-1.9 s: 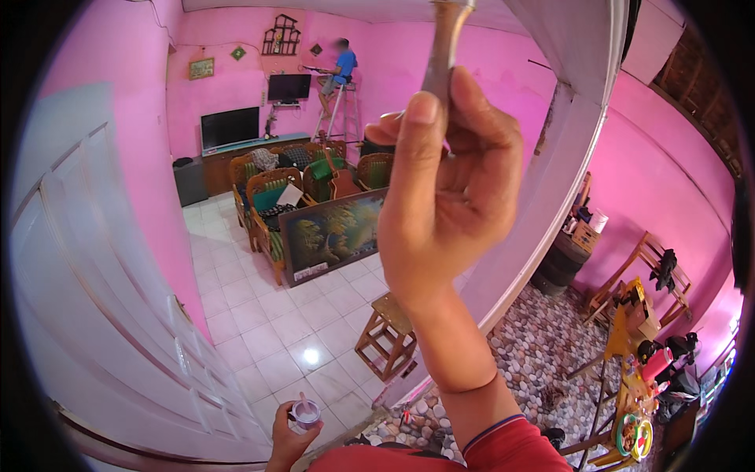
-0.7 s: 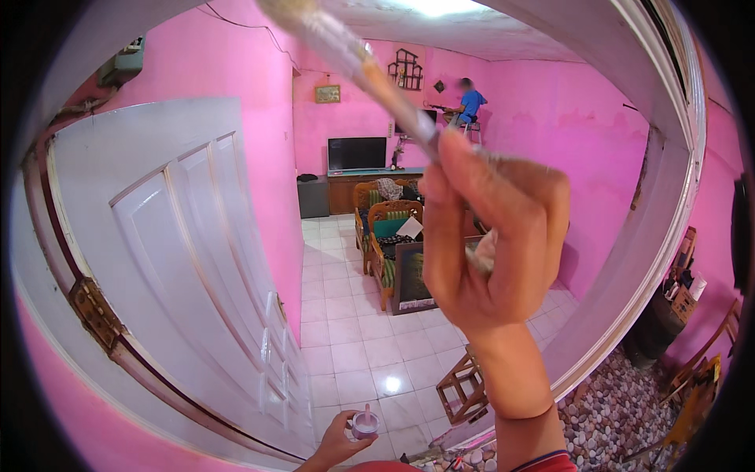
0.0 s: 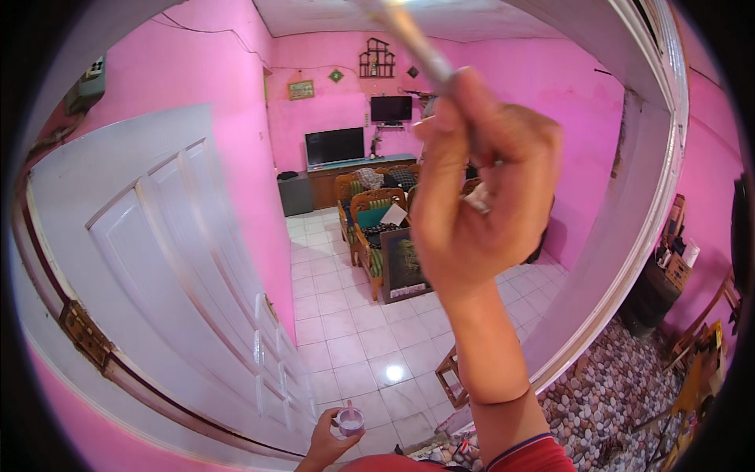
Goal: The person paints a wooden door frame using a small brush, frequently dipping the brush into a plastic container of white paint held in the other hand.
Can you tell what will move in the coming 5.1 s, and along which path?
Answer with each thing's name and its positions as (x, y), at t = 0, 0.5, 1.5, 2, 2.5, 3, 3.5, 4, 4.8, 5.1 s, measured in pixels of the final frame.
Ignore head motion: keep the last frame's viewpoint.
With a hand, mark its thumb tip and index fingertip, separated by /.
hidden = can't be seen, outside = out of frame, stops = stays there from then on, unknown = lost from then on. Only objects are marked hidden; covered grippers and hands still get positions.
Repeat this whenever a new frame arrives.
small paintbrush: (410, 33) (612, 110) (531, 73) (585, 146) (632, 131) (597, 96) (350, 54) (117, 155) (90, 192) (51, 171)
small plastic paint cup: (348, 421) (355, 419) (359, 414) (367, 417) (370, 415) (371, 417) (359, 420) (328, 423) (314, 431) (305, 434)
left hand: (364, 435)/(345, 412) (368, 431)/(351, 408) (369, 430)/(355, 406) (376, 432)/(365, 407) (378, 429)/(367, 405) (379, 431)/(367, 407) (369, 432)/(354, 411) (342, 435)/(320, 415) (331, 439)/(302, 422) (323, 442)/(294, 427)
right hand: (450, 114)/(470, 80) (610, 147)/(617, 141) (526, 140)/(550, 125) (584, 201)/(590, 182) (640, 143)/(634, 151) (614, 113)/(602, 108) (376, 91)/(362, 48) (128, 208)/(137, 146) (116, 234)/(109, 205) (66, 187)/(70, 171)

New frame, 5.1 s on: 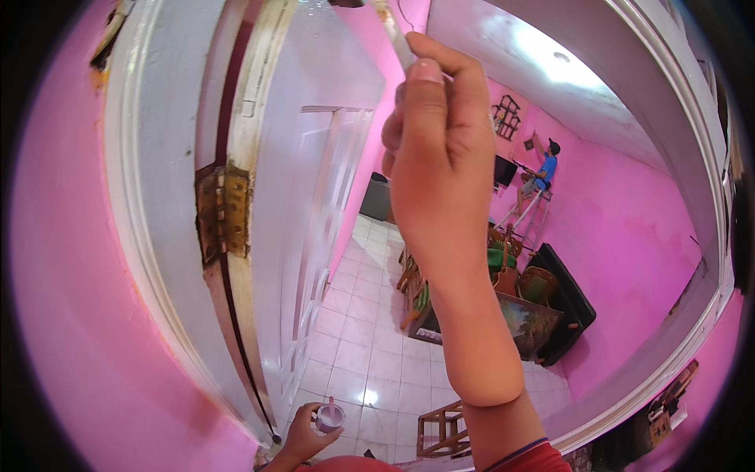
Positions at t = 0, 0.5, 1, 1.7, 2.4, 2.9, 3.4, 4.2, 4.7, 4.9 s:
small paintbrush: (392, 26) (648, 198) (678, 264) (687, 283) (647, 229) (660, 235) (608, 192) (681, 291) (626, 289) (540, 335)
small plastic paint cup: (329, 418) (330, 416) (346, 415) (359, 417) (353, 416) (343, 418) (331, 416) (375, 420) (375, 433) (377, 441)
left hand: (343, 432)/(322, 407) (341, 426)/(328, 403) (357, 427)/(347, 404) (367, 429)/(361, 408) (361, 430)/(354, 405) (352, 430)/(343, 407) (343, 432)/(330, 407) (382, 436)/(376, 411) (386, 443)/(377, 422) (388, 451)/(377, 429)
right hand: (424, 70)/(408, 56) (649, 241)/(642, 212) (674, 289)/(674, 271) (686, 293)/(683, 285) (651, 282)/(643, 246) (654, 272)/(651, 240) (618, 226)/(605, 193) (676, 307)/(675, 298) (630, 318)/(617, 300) (549, 363)/(536, 354)

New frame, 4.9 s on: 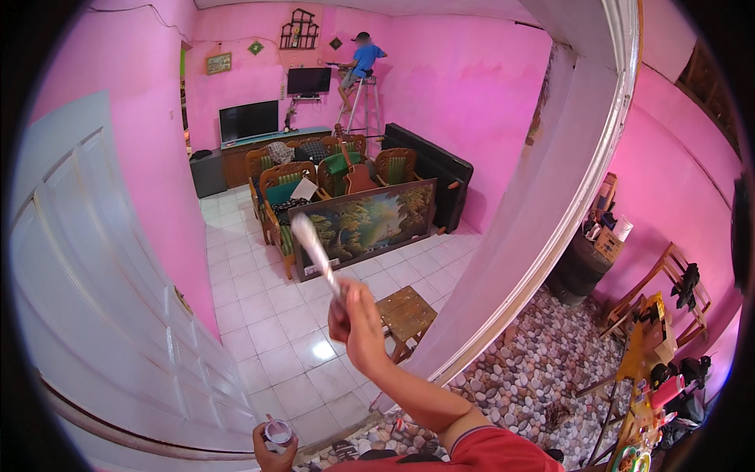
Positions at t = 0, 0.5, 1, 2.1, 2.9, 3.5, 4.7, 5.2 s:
small paintbrush: (322, 260) (341, 410) (355, 441) (425, 419) (348, 369) (335, 331) (252, 240) (192, 253)
small plastic paint cup: (277, 434) (290, 470) outside (393, 466) (284, 443) (235, 393) (216, 268) (210, 274)
left hand: (296, 438)/(269, 423) outside/(280, 462) outside (410, 462)/(379, 466) (301, 445)/(270, 438) (248, 397)/(224, 388) (223, 267)/(209, 268) (216, 268)/(206, 276)
right hand: (355, 291)/(335, 283) (360, 419)/(354, 420) (383, 452)/(378, 453) (446, 423)/(437, 421) (360, 376)/(358, 380) (343, 339)/(340, 340) (258, 243)/(262, 247) (198, 257)/(196, 256)

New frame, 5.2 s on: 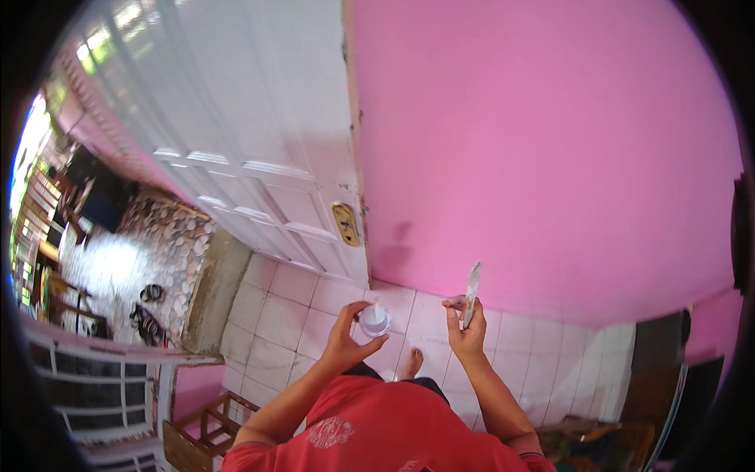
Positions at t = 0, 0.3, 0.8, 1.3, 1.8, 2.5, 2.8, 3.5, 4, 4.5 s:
small paintbrush: (471, 295) (435, 220) (396, 132) (363, 132) (306, 218) (196, 356) (165, 362) (175, 342) (259, 372) (271, 392)
small plastic paint cup: (374, 320) (336, 356) (310, 417) (323, 430) (325, 429) (317, 455) (314, 466) (300, 468) (289, 463) (270, 450)
white and pink panelled wooden door: (248, 147) (248, 147) (248, 147) (205, 109) (154, 163) (83, 242) (82, 258) (117, 292) stops
left hand: (386, 340)/(372, 307) (357, 363)/(326, 346) (328, 414)/(299, 411) (338, 422)/(310, 426) (343, 421)/(314, 429) unknown
right hand: (451, 307)/(458, 302) (412, 245)/(418, 222) (366, 162)/(389, 133) (344, 161)/(357, 142) (283, 264)/(302, 233) (201, 369)/(201, 350) (180, 383)/(176, 360) (188, 378)/(182, 346) (282, 376)/(279, 381) (291, 394)/(278, 386)

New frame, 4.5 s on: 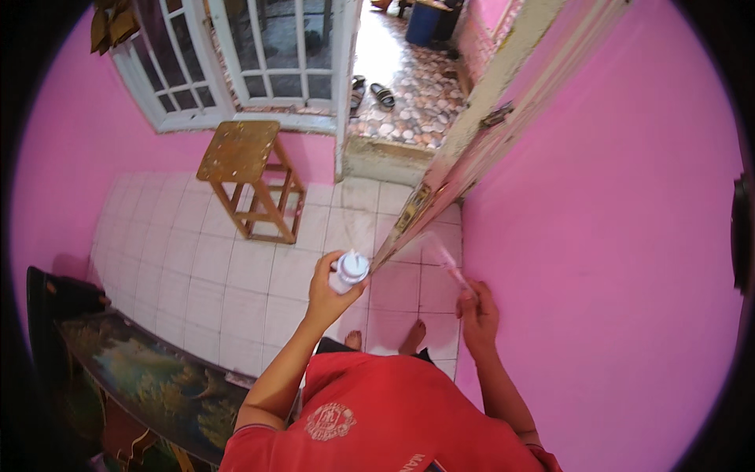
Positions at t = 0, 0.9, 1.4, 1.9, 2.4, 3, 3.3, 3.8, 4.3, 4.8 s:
small paintbrush: (454, 271) (448, 257) (433, 255) (405, 256) (396, 260) (424, 254) (440, 249) (469, 241) (488, 204) (489, 176)
small plastic paint cup: (350, 269) (350, 223) (368, 250) (371, 260) (373, 265) (380, 263) (390, 257) (424, 250) (434, 266) (404, 302)
left hand: (365, 282)/(343, 253) (365, 237)/(342, 209) (379, 266)/(358, 235) (385, 275)/(366, 241) (390, 281)/(371, 246) (395, 280)/(376, 245) (403, 275)/(384, 241) (439, 268)/(416, 234) (454, 276)/(425, 254) (422, 311)/(393, 291)
right hand: (464, 294)/(462, 278) (474, 283)/(466, 266) (463, 267)/(461, 251) (419, 256)/(422, 248) (405, 261)/(409, 253) (447, 244)/(445, 242) (477, 235)/(466, 240) (502, 229)/(490, 232) (525, 197)/(512, 198) (509, 185)/(505, 175)

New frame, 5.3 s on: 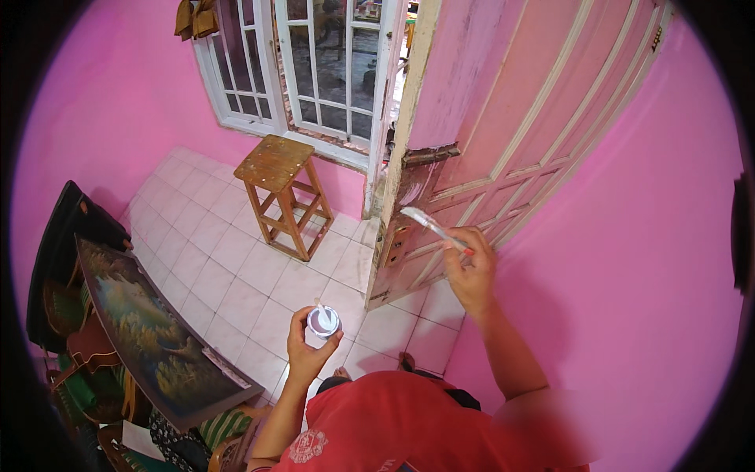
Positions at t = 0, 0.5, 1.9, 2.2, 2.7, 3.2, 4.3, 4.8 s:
small paintbrush: (436, 229) (445, 208) (445, 213) (435, 226) (443, 210) (455, 198) (435, 209) (447, 202)
small plastic paint cup: (323, 322) (334, 321) (340, 318) stops
left hand: (341, 335)/(316, 310) (352, 331)/(324, 310) (359, 331)/(332, 308) stops
right hand: (449, 241)/(452, 228) (451, 242)/(460, 225) (451, 236)/(457, 223) (440, 243)/(443, 230) (448, 231)/(453, 215) (456, 221)/(463, 206) (435, 247)/(445, 228) (445, 234)/(456, 216)

